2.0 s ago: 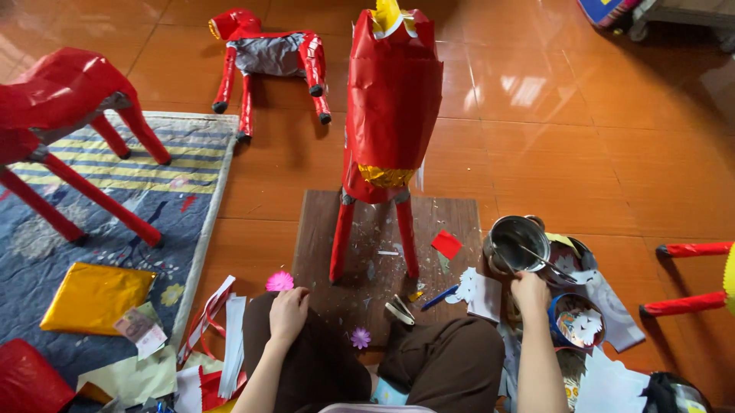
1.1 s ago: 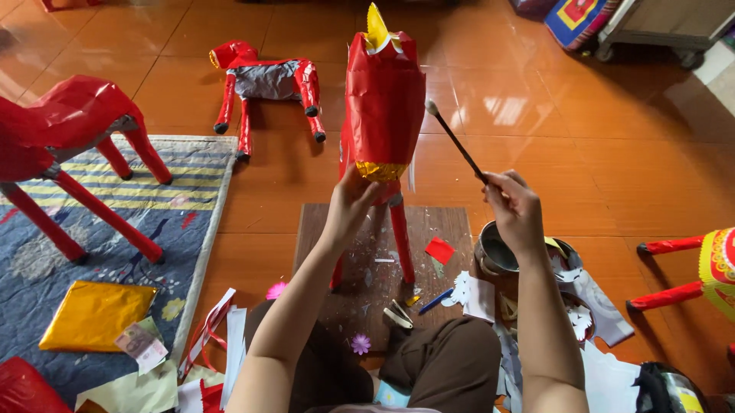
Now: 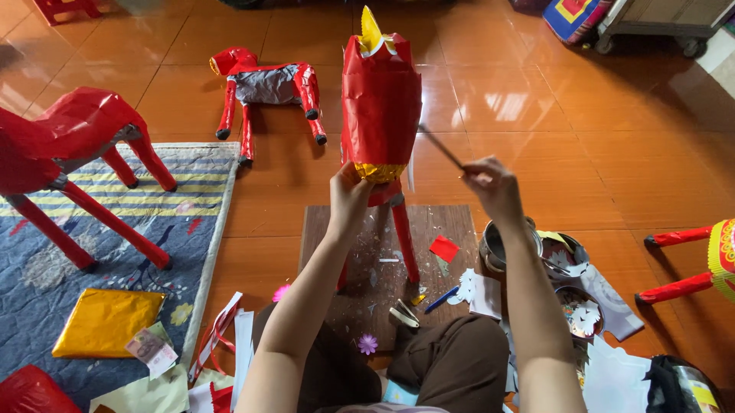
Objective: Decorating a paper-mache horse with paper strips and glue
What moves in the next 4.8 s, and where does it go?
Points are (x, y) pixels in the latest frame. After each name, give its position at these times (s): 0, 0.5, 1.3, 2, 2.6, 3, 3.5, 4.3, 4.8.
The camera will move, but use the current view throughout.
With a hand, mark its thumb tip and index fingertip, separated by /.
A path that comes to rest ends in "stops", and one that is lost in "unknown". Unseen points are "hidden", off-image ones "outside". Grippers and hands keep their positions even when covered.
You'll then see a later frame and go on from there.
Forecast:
red paper horse with yellow mane: (379, 146) (384, 146) (389, 146) (389, 145) (384, 144) (377, 144) (364, 144) (370, 140) (372, 139)
long dark glue brush: (450, 156) (436, 104) (401, 95) (410, 147) (450, 170) (491, 184) (418, 208) (367, 227) (403, 215)
left hand: (379, 170)/(379, 162) (378, 177)/(378, 166) (376, 175)/(377, 169) (379, 175)/(379, 164) (375, 172)/(376, 167) (373, 175)/(373, 163) (368, 173)/(363, 151) (372, 172)/(370, 160) (371, 169)/(367, 154)
right hand: (461, 175)/(461, 166) (453, 111)/(442, 98) (436, 85)/(430, 97) (412, 150)/(401, 147) (474, 170)/(461, 163) (515, 198)/(506, 191) (430, 231)/(421, 219) (371, 263)/(373, 243) (405, 251)/(397, 233)

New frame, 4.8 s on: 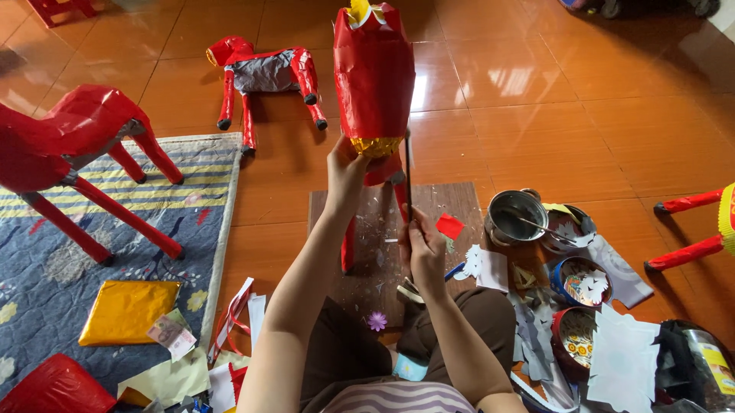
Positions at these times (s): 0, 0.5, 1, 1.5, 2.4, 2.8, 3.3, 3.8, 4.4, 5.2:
red paper horse with yellow mane: (374, 118) (374, 119) (378, 118) (378, 123) (386, 122) (403, 131) (393, 145) (406, 132) (374, 127) (370, 122)
long dark glue brush: (409, 189) (426, 158) (414, 158) (501, 193) (525, 131) (323, 42) (309, 27) (370, 50) (447, 79) (453, 41)
left hand: (374, 145)/(370, 130) (371, 148)/(360, 122) (369, 146)/(353, 122) (367, 153)/(350, 128) (344, 261)/(328, 245) (357, 264)/(346, 245) (351, 260)/(344, 249) (353, 262)/(345, 247) (346, 243)/(337, 229) (348, 245)/(338, 230)
right hand: (413, 225)/(404, 207) (434, 191)/(430, 175) (427, 181)/(421, 173) (508, 205)/(503, 202) (530, 165)/(531, 150) (367, 32)/(351, 27) (312, 79)/(317, 78) (367, 34)/(361, 48) (464, 96)/(455, 83) (470, 55)/(460, 49)

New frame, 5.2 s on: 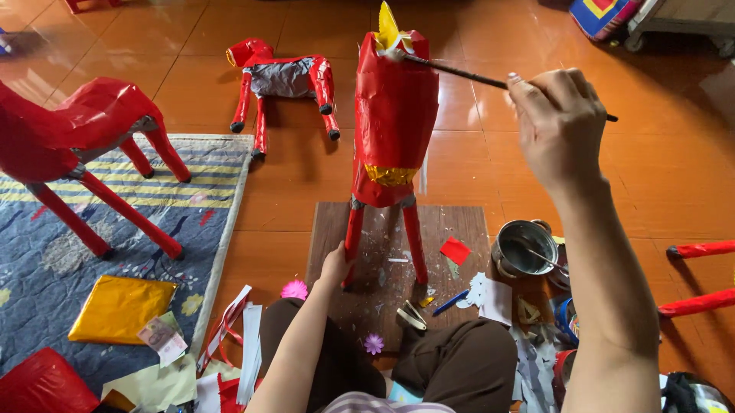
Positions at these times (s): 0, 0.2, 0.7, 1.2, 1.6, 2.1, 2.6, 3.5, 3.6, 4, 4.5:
red paper horse with yellow mane: (390, 143) (391, 144) (392, 142) (393, 182) stops
long dark glue brush: (494, 83) (486, 100) (476, 184) (534, 259) (533, 266) stops
left hand: (355, 264)/(346, 247) (356, 263)/(347, 247) (357, 261)/(347, 248) (316, 248)/(311, 239) (301, 251)/(308, 249) (339, 318)/(340, 316) (393, 327)/(390, 317) (363, 311)/(365, 310) (362, 312)/(365, 311) (363, 314)/(366, 311) (367, 317)/(369, 314)
right hand: (511, 98)/(501, 91) (504, 113)/(497, 107) (497, 199)/(488, 192) (543, 277)/(539, 274) (423, 298)/(415, 287) (313, 349)/(307, 338) (385, 300)/(382, 292) (537, 377)/(540, 378) (533, 374)/(536, 378) outside outside

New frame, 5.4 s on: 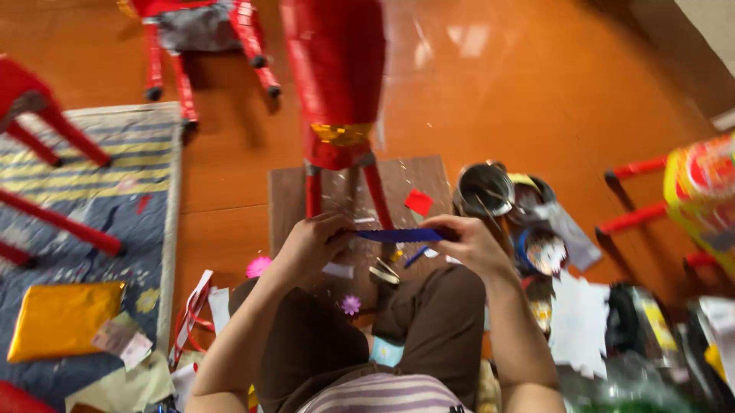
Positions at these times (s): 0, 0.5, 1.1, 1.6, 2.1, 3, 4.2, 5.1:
blue scalloped paper strip: (396, 235) (401, 200) (375, 134) (367, 108) (359, 110) (331, 119) (319, 121) (334, 112)
left hand: (356, 237)/(356, 230) (312, 213)/(311, 206) (151, 152)/(163, 156) (154, 115)/(161, 115) (242, 91)/(242, 96) (294, 73)/(292, 76) (288, 79)/(290, 79) (291, 88)/(308, 76)
right hand: (429, 248)/(419, 223) (467, 200)/(464, 194) (567, 121)/(570, 114) (543, 97)/(546, 93) (466, 98)/(466, 91) (353, 70)/(352, 65) (364, 89)/(362, 69) (366, 93)/(345, 101)

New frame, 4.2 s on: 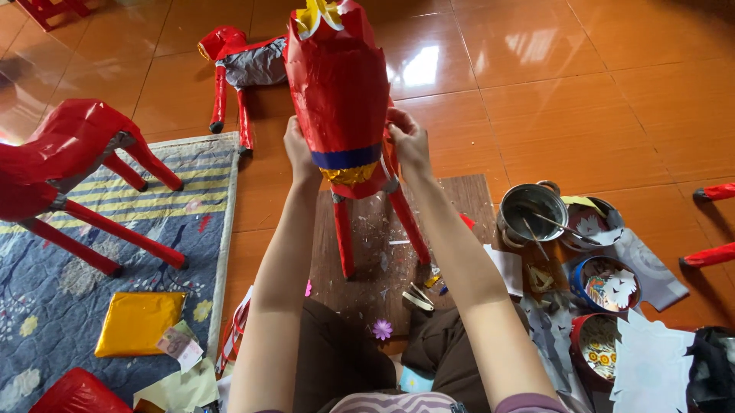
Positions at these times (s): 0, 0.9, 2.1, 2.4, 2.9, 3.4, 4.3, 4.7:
blue scalloped paper strip: (347, 158) (337, 157) (347, 145) (367, 156) stops
white fringed paper strip: hidden hidden hidden hidden hidden hidden (278, 348) (314, 295)
left hand: (313, 123)/(316, 122) (309, 136)/(329, 120) (317, 132)/(334, 119) (286, 211)/(286, 203) (249, 332)/(245, 330) (272, 320)/(270, 314) (261, 320)/(258, 314) (311, 293)/(299, 277)
right hand: (388, 128)/(385, 108) (387, 134)/(369, 141) (382, 137)/(379, 126) (449, 197)/(443, 187) (523, 284)/(516, 280) (514, 290)/(512, 289) (482, 294)/(485, 288) (337, 303)/(334, 286)

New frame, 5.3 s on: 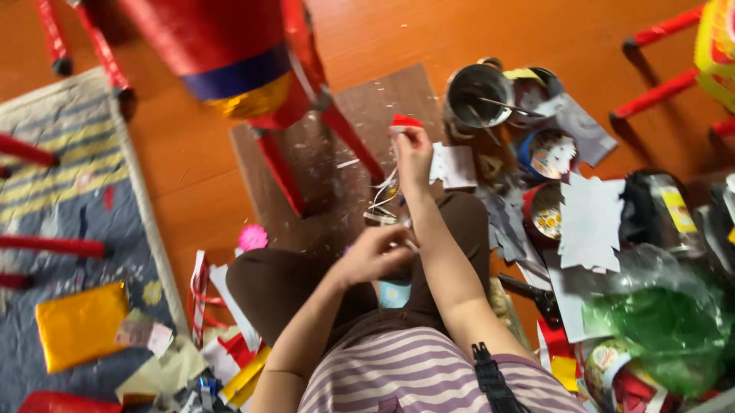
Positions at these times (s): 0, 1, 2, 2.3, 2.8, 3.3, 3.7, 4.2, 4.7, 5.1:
white fringed paper strip: (407, 239) (409, 219) (338, 185) (315, 219) (308, 231) (304, 230) (258, 216) (186, 193) (222, 178) (250, 166)
white fringed paper strip: (387, 181) (475, 137) (381, 133) (394, 143) (335, 181) (339, 165) (344, 173) (294, 123) stops
left hand: (407, 250)/(414, 240) (416, 193)/(418, 193) (348, 169)/(345, 150) (331, 185)/(328, 165) (324, 193)/(324, 173) (320, 191)/(320, 172) (252, 156)/(245, 141) (166, 74)/(134, 48) (197, 99)/(144, 59) (175, 113)/(129, 60)
right hand: (399, 136)/(402, 130) (453, 95)/(448, 96) (377, 129)/(371, 122) (334, 186)/(326, 184) (332, 177)/(325, 175) (331, 167)/(322, 162) (342, 137)/(332, 130) (276, 43)/outside (283, 48)/(260, 17) (298, 29)/(279, 11)

